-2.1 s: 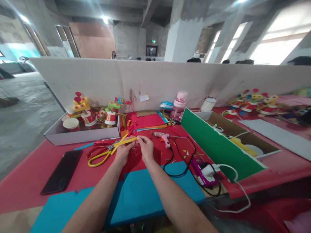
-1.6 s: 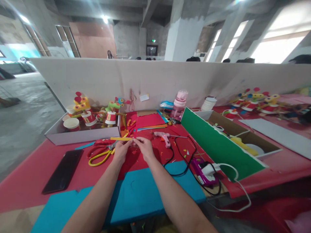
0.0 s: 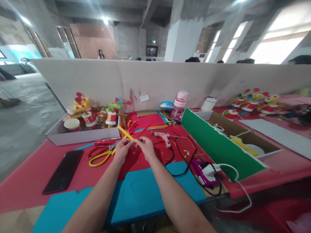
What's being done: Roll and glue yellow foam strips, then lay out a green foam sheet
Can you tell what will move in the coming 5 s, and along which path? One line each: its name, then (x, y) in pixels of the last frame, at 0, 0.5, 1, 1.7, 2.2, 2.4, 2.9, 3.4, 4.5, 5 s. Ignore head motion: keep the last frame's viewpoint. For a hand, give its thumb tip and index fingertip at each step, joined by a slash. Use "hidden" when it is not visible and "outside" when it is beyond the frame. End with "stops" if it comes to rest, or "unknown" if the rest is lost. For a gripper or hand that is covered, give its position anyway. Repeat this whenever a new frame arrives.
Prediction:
yellow strip: (127, 133) (127, 134) (129, 140) (129, 140) (129, 138) (128, 139) (128, 141) (129, 136) (126, 139) (127, 140)
left hand: (135, 141)/(133, 143) (135, 141)/(134, 143) (121, 135)/(120, 137) (119, 134)/(122, 137) (113, 132)/(117, 136) (117, 133)/(118, 136) (117, 133)/(120, 138) (114, 132)/(118, 134) (120, 134)/(121, 132) (122, 135)/(121, 134)

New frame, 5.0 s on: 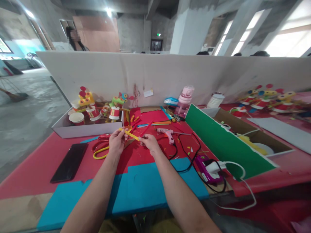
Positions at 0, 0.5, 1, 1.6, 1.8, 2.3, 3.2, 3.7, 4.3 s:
yellow strip: (130, 135) (135, 137) stops
left hand: (125, 129)/(125, 129) (128, 133)/(126, 133) (138, 137)/(135, 137) stops

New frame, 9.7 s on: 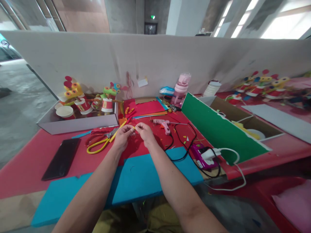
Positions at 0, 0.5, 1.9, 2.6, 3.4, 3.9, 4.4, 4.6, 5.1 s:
yellow strip: (132, 126) (134, 128) (125, 124) (118, 123) (124, 126) (131, 116) (128, 117) (126, 118) (138, 131)
red strip: hidden hidden (143, 131) (136, 131) (141, 126) (148, 127) (146, 127) (141, 127) (145, 149)
left hand: (135, 129)/(134, 129) (135, 130)/(134, 129) (115, 123)/(113, 124) (107, 123)/(106, 122) (113, 122)/(113, 122) (133, 129)/(133, 128) (133, 129)/(132, 129) (131, 130)/(128, 130) (133, 143)/(132, 141)
right hand: (135, 126)/(136, 129) (135, 127)/(136, 129) (149, 118)/(150, 124) (136, 127)/(138, 130) (129, 134)/(129, 134) (133, 126)/(135, 126) (131, 127)/(133, 127) (151, 114)/(149, 115) (140, 122)/(141, 128)

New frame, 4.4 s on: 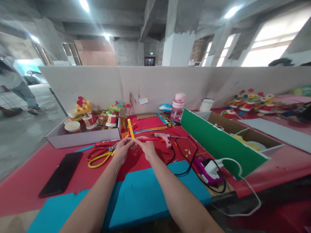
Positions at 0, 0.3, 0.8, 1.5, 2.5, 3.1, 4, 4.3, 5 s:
yellow strip: (131, 129) (129, 131) (140, 143) (141, 144) (141, 144) (140, 145) (140, 143) (137, 146) (134, 150)
red strip: (148, 139) (143, 140) (147, 162) (148, 164) (149, 165) (147, 162) (147, 160) (147, 159) (144, 162)
left hand: (135, 141)/(134, 141) (133, 142)/(130, 143) (135, 155)/(134, 153) (136, 157)/(135, 156) (136, 157)/(134, 155) (136, 156)/(134, 154) (137, 154)/(135, 153) (131, 138)/(131, 138) (132, 140)/(134, 139)
right hand: (134, 139)/(135, 140) (152, 127)/(151, 129) (142, 134)/(142, 140) (145, 131)/(144, 137) (147, 132)/(146, 138) (146, 131)/(145, 137) (143, 133)/(142, 134) (138, 136)/(137, 138) (135, 140)/(132, 141)

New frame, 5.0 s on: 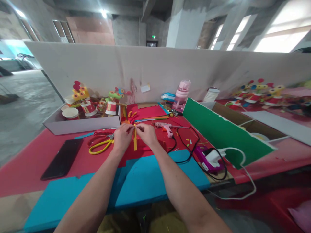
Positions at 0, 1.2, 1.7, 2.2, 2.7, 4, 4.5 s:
left hand: (133, 127)/(135, 127) (133, 128)/(133, 129) (125, 126)/(128, 125) (135, 126)/(132, 129) (131, 123)/(132, 129) (133, 126)/(135, 125) (134, 127)/(135, 127)

